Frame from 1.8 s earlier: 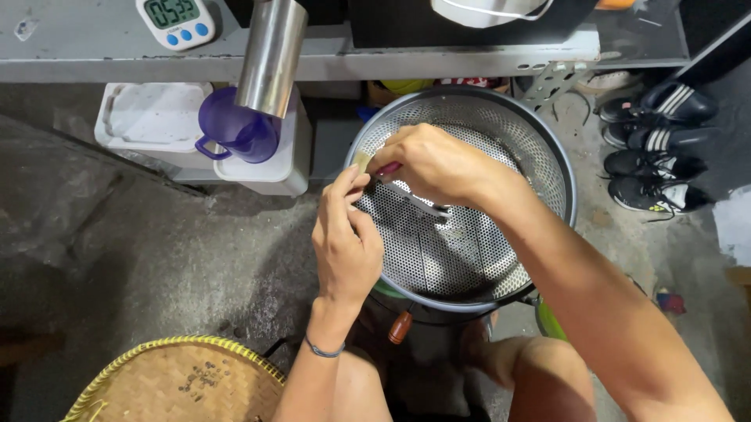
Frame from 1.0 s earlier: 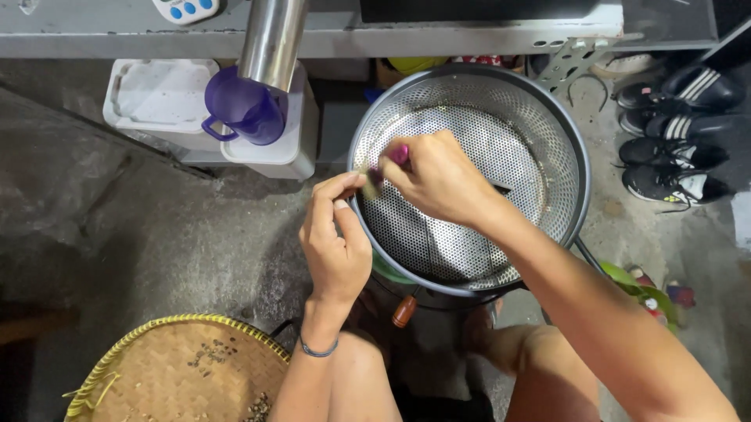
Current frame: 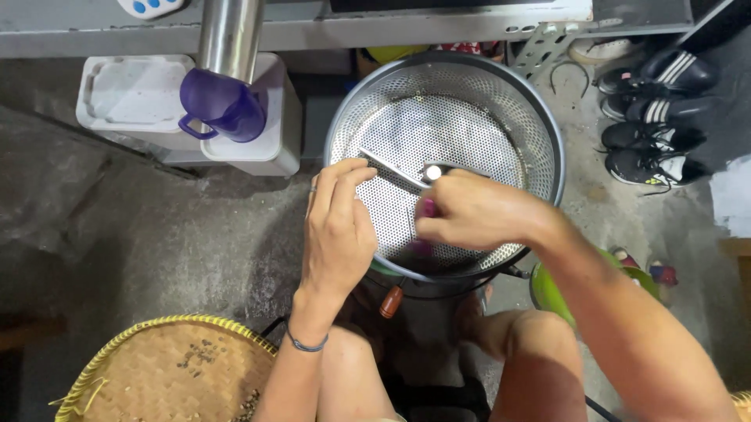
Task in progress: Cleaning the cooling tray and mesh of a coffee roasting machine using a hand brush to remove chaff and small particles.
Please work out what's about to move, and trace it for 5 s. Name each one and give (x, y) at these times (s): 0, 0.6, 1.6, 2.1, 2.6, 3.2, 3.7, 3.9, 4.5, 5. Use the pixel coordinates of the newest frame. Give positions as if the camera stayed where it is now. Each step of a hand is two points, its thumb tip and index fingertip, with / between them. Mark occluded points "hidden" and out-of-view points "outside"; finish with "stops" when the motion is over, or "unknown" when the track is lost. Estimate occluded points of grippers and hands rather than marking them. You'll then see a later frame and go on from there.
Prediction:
pink-handled brush: (426, 225) (448, 161) (540, 353) (488, 332) (485, 323) (612, 239) (518, 142) (492, 103) (413, 96) (365, 139)
left hand: (348, 193)/(374, 170) (359, 194)/(374, 167) (407, 310)/(395, 301) (401, 325)/(385, 324) (404, 327)/(399, 320) (453, 246)/(461, 225) (431, 197)/(433, 180) (427, 194)/(430, 176) (338, 162)/(357, 137) (315, 169)/(331, 136)
right hand: (408, 225)/(433, 235) (463, 148)/(460, 164) (568, 353)/(548, 343) (498, 329)/(492, 325) (500, 329)/(492, 320) (639, 243)/(622, 233) (505, 142)/(516, 146) (487, 109)/(490, 105) (418, 116)/(420, 121) (369, 144)/(364, 151)

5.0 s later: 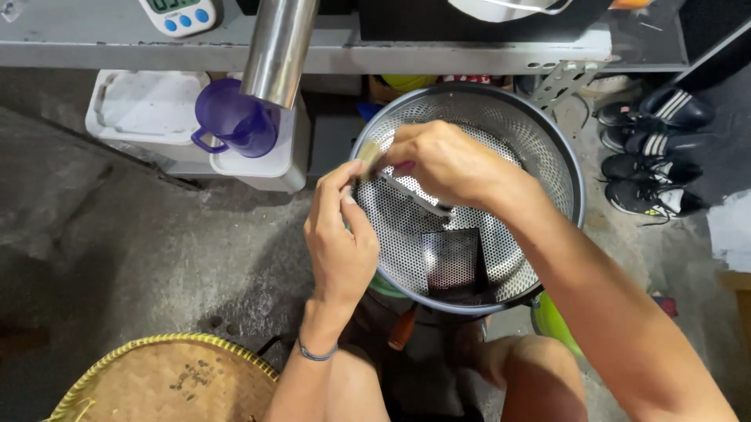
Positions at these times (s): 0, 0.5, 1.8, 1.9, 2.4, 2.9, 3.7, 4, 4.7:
pink-handled brush: (390, 164) (399, 232) (403, 142) (416, 130) (391, 190) (467, 270) (520, 214) (513, 242) (545, 233)
left hand: (342, 193)/(360, 162) (344, 201)/(376, 182) (379, 213)/(391, 180) (368, 210)/(383, 177) (356, 209)/(375, 181) (402, 227)/(424, 204) (430, 228)/(435, 219) (430, 227)/(442, 216) (464, 263)/(456, 266)
right hand: (393, 169)/(388, 176) (392, 235)/(402, 241) (422, 127)/(414, 134) (433, 121)/(422, 128) (389, 195)/(400, 213) (462, 271)/(463, 276) (517, 205)/(541, 221) (506, 232)/(525, 247) (537, 227)/(556, 250)

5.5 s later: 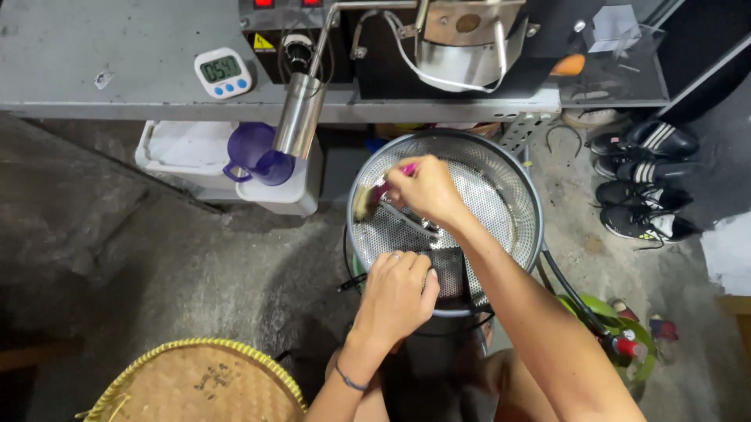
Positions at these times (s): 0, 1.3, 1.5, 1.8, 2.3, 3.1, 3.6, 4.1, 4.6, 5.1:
pink-handled brush: (384, 188) (446, 265) (492, 238) (504, 230) (498, 230) (451, 184) (444, 206) (436, 232) (426, 261) (463, 254)
left hand: (433, 271)/(426, 272) (401, 214)/(410, 207) (419, 226)/(425, 216) (421, 236)/(425, 225) (487, 248)/(496, 221) (438, 195)/(450, 180) (392, 187)/(395, 191) (385, 219)/(383, 223) (427, 271)/(417, 274) (469, 258)/(464, 261)
right hand: (397, 169)/(392, 178) (441, 258)/(449, 265) (474, 242)/(489, 252) (498, 230)/(510, 244) (492, 233)/(497, 227) (498, 244)/(492, 239) (482, 241)/(479, 235) (462, 245)/(461, 240) (492, 241)/(485, 237) (525, 233)/(520, 228)

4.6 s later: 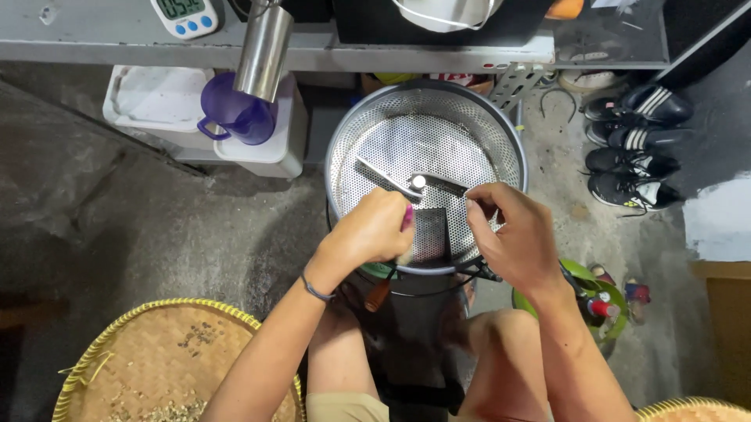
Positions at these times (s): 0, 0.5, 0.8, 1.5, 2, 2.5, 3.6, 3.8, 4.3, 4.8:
pink-handled brush: (406, 223) (444, 216) (455, 231) (448, 243) (433, 211) (446, 221) (439, 324) (424, 334) (441, 327) (450, 342)
left hand: (406, 232)/(396, 236) (450, 219)/(444, 223) (459, 231)/(462, 222) (399, 221)/(407, 214) (389, 219)/(404, 214) (399, 240)/(410, 230) (400, 326)/(403, 319) (400, 328)/(409, 317) (395, 331)/(403, 321) (387, 322)/(386, 316)
right hand: (472, 201)/(465, 196) (507, 192)/(501, 187) (495, 206)/(487, 195) (455, 221)/(449, 215) (430, 205)/(426, 201) (445, 212)/(445, 209) (453, 336)/(452, 330) (436, 336)/(431, 330) (452, 352)/(445, 347) (461, 350)/(461, 345)

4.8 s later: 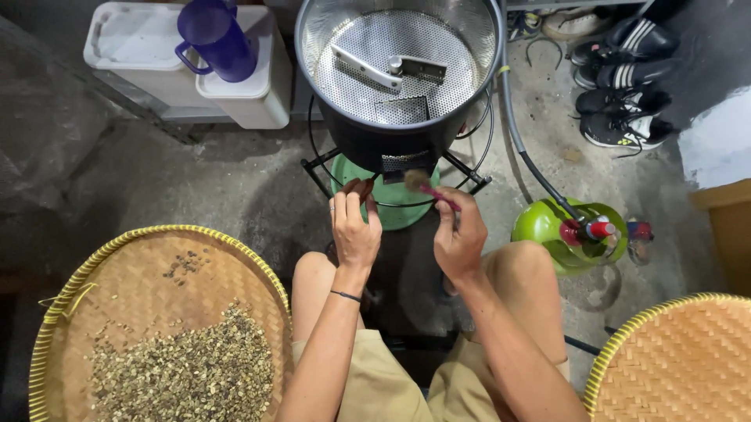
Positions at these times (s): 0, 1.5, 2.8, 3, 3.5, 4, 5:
pink-handled brush: (432, 191) (422, 207) (407, 193) (400, 188) (413, 195) (406, 193) (433, 199)
left hand: (369, 196)/(367, 185) (373, 209)/(369, 201) (376, 211)/(366, 200) (378, 214)/(369, 190) (387, 206)/(381, 184) (397, 219)/(374, 180) (372, 197)/(365, 188)
right hand: (445, 198)/(443, 192) (425, 213)/(429, 212) (409, 206)/(406, 195) (405, 216)/(401, 200) (416, 204)/(411, 194) (408, 218)/(404, 203) (434, 207)/(430, 199)

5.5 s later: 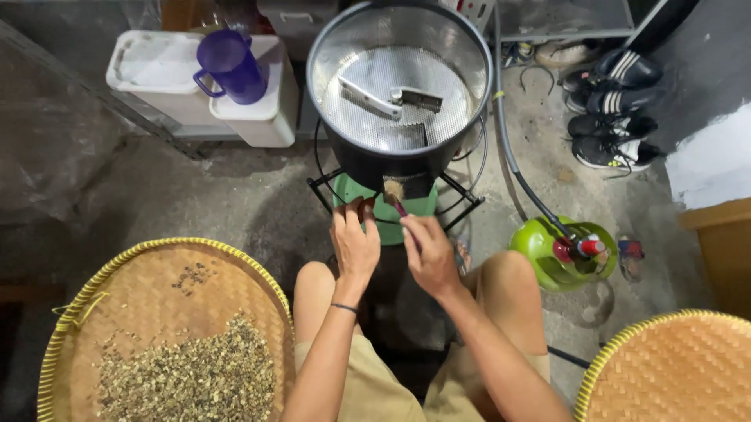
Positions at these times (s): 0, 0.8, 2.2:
pink-handled brush: (401, 210) (423, 221) (469, 164)
left hand: (366, 206)/(361, 196) (369, 218)/(363, 214) (404, 212)/(410, 200)
right hand: (407, 229)/(402, 218) (428, 226)/(422, 220) (454, 182)/(464, 184)

